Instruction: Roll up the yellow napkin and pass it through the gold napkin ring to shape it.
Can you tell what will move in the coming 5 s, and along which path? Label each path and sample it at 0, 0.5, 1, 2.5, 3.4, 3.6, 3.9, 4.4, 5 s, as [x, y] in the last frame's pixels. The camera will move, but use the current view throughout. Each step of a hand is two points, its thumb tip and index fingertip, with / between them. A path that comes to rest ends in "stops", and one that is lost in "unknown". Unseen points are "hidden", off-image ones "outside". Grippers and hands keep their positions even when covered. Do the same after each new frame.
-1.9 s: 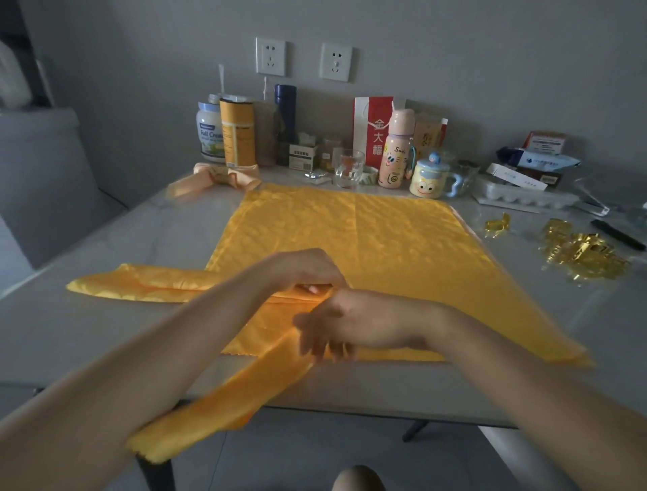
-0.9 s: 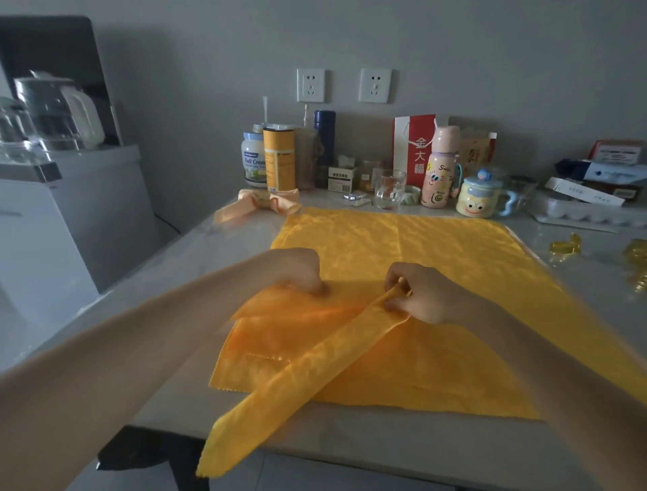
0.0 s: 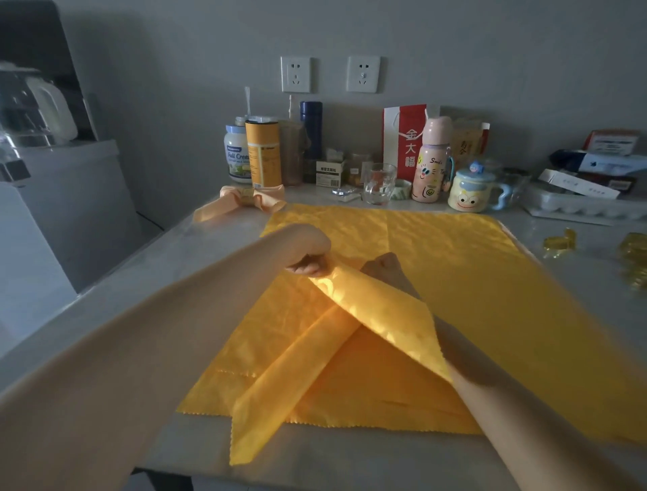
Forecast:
yellow satin napkin: [344, 304] [339, 323] [353, 316] [347, 286] [336, 266] [336, 270] [335, 263] [335, 261] [338, 253]
gold napkin ring: hidden hidden hidden [533, 246] [412, 298] [412, 301] [404, 309] [401, 305] [389, 286]
left hand: [314, 265]/[320, 279] [328, 284]/[325, 296] [364, 307]/[336, 294] [349, 258]/[312, 242] [400, 332]/[399, 292] [401, 325]/[403, 293] [389, 303]/[395, 292] [391, 306]/[392, 272] [397, 305]/[386, 263]
right hand: [354, 291]/[359, 290] [341, 311]/[363, 320] [379, 298]/[369, 279] [532, 249]/[517, 243] [424, 299]/[414, 308] [416, 295]/[408, 306] [405, 301]/[388, 299] [410, 301]/[398, 306] [407, 272]/[404, 274]

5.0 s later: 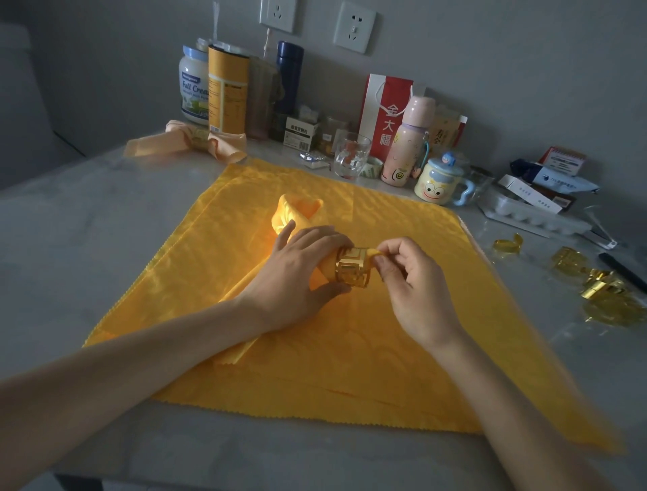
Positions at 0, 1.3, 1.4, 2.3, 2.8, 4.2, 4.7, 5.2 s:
yellow satin napkin: [301, 221] [344, 292] [313, 263] [294, 277] [279, 300] [326, 274] [337, 267] [303, 265]
gold napkin ring: [352, 266] [330, 264] [335, 267] [334, 261] [327, 265] [301, 255] [319, 245] [326, 252]
left hand: [358, 287]/[353, 240] [332, 285]/[342, 240] [331, 255]/[344, 221] [309, 257]/[317, 253] [324, 279]/[354, 236] [305, 274]/[316, 226] [295, 234]/[258, 254] [281, 227]/[277, 255]
right hand: [373, 253]/[371, 255] [340, 258]/[320, 262] [341, 262]/[316, 259] [340, 257]/[323, 244] [336, 264]/[322, 264] [340, 246]/[330, 267] [352, 247]/[339, 255] [352, 261]/[340, 265]

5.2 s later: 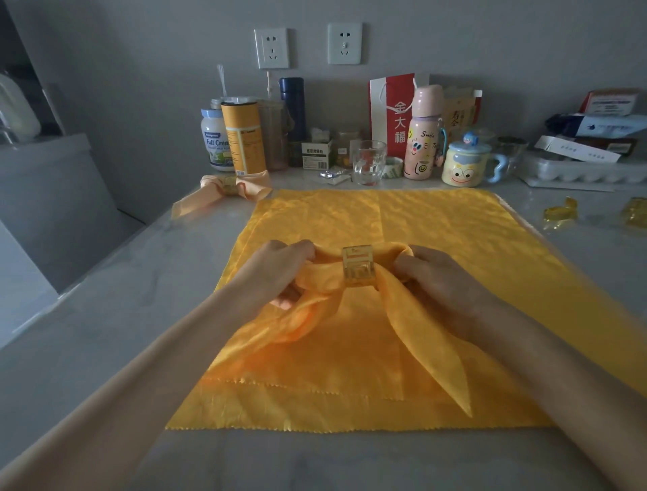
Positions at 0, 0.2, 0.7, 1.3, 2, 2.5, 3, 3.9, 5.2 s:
yellow satin napkin: [339, 281] [340, 287] [358, 289] [363, 277] [375, 293] [364, 277] [365, 276] [355, 296] [375, 300]
gold napkin ring: [358, 265] [359, 272] [356, 251] [353, 252] [359, 273] [347, 258] [347, 261] [375, 288] [380, 269]
left hand: [311, 251]/[313, 277] [311, 267]/[314, 281] [381, 262]/[378, 258] [363, 265]/[360, 255] [349, 265]/[349, 268] [352, 261]/[349, 267] [343, 267]/[336, 266] [351, 247]/[348, 277] [365, 309]/[357, 277]
right hand: [384, 269]/[374, 274] [383, 274]/[376, 269] [363, 264]/[351, 268] [389, 270]/[373, 250] [379, 263]/[372, 255] [373, 260]/[358, 271] [388, 272]/[388, 220] [357, 304]/[357, 258] [354, 284]/[369, 262]

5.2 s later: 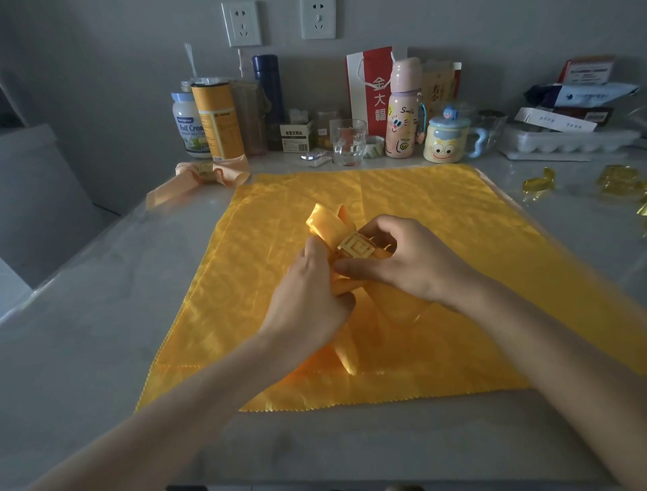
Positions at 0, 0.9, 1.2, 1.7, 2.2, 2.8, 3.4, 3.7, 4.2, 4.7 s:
yellow satin napkin: [354, 278] [378, 284] [359, 272] [350, 267] [318, 253] [315, 252] [174, 208] [188, 186] [185, 187] [184, 192]
gold napkin ring: [357, 247] [373, 265] [353, 249] [352, 233] [333, 240] [310, 240] [166, 202] [183, 183] stops
left hand: [345, 288]/[335, 256] [334, 279]/[346, 269] [305, 254]/[320, 251] [344, 245]/[351, 253] [325, 236]/[329, 234] [313, 246]/[307, 236] [167, 216]/[165, 208] [163, 199]/[168, 196] [155, 201]/[154, 206] [147, 228]/[149, 224]
right hand: [330, 263]/[347, 241] [354, 229]/[356, 222] [357, 206]/[348, 218] [365, 257]/[343, 247] [362, 212]/[340, 228] [344, 233]/[333, 246] [181, 196]/[213, 204] [195, 184]/[243, 179] [212, 194]/[226, 176] [302, 248]/[300, 233]

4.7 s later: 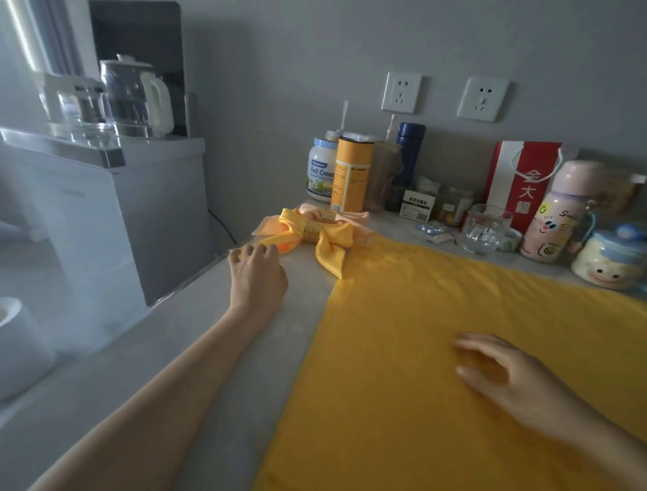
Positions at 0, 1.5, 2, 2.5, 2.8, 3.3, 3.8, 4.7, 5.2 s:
yellow satin napkin: [450, 339] [517, 397] [514, 427] [428, 368] [422, 359] [418, 362] [410, 362] [395, 376] [395, 376]
left hand: [268, 268]/[270, 263] outside outside [345, 333]/[347, 354] [440, 399]/[414, 340] [449, 436]/[427, 371] [372, 460]/[425, 420] [293, 463]/[283, 371] [196, 390]/[191, 334]
right hand: [450, 367]/[439, 338] outside outside [562, 321]/[569, 262] [483, 457]/[468, 396] [470, 418]/[455, 366] [477, 416]/[462, 365] [436, 474]/[414, 389] outside/[415, 385]

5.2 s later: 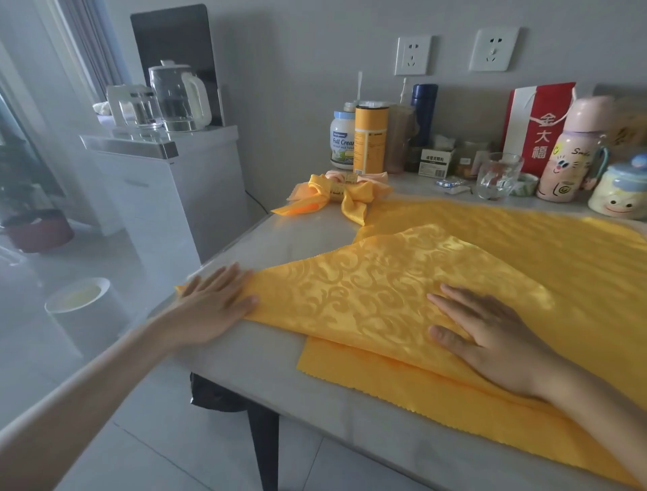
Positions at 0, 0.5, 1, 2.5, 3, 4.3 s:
yellow satin napkin: [389, 299] [389, 299] [389, 299] [389, 299] [389, 299] [420, 322]
left hand: [262, 294]/[252, 264] [395, 291]/[399, 258] [440, 348]/[422, 292] [351, 325]/[329, 282] [188, 278]/[153, 256] [397, 238]/[390, 237]
right hand: [443, 330]/[418, 284] [428, 322]/[424, 287] [434, 331]/[424, 294] [443, 335]/[446, 302] [443, 338]/[445, 307] [471, 252]/[479, 256]

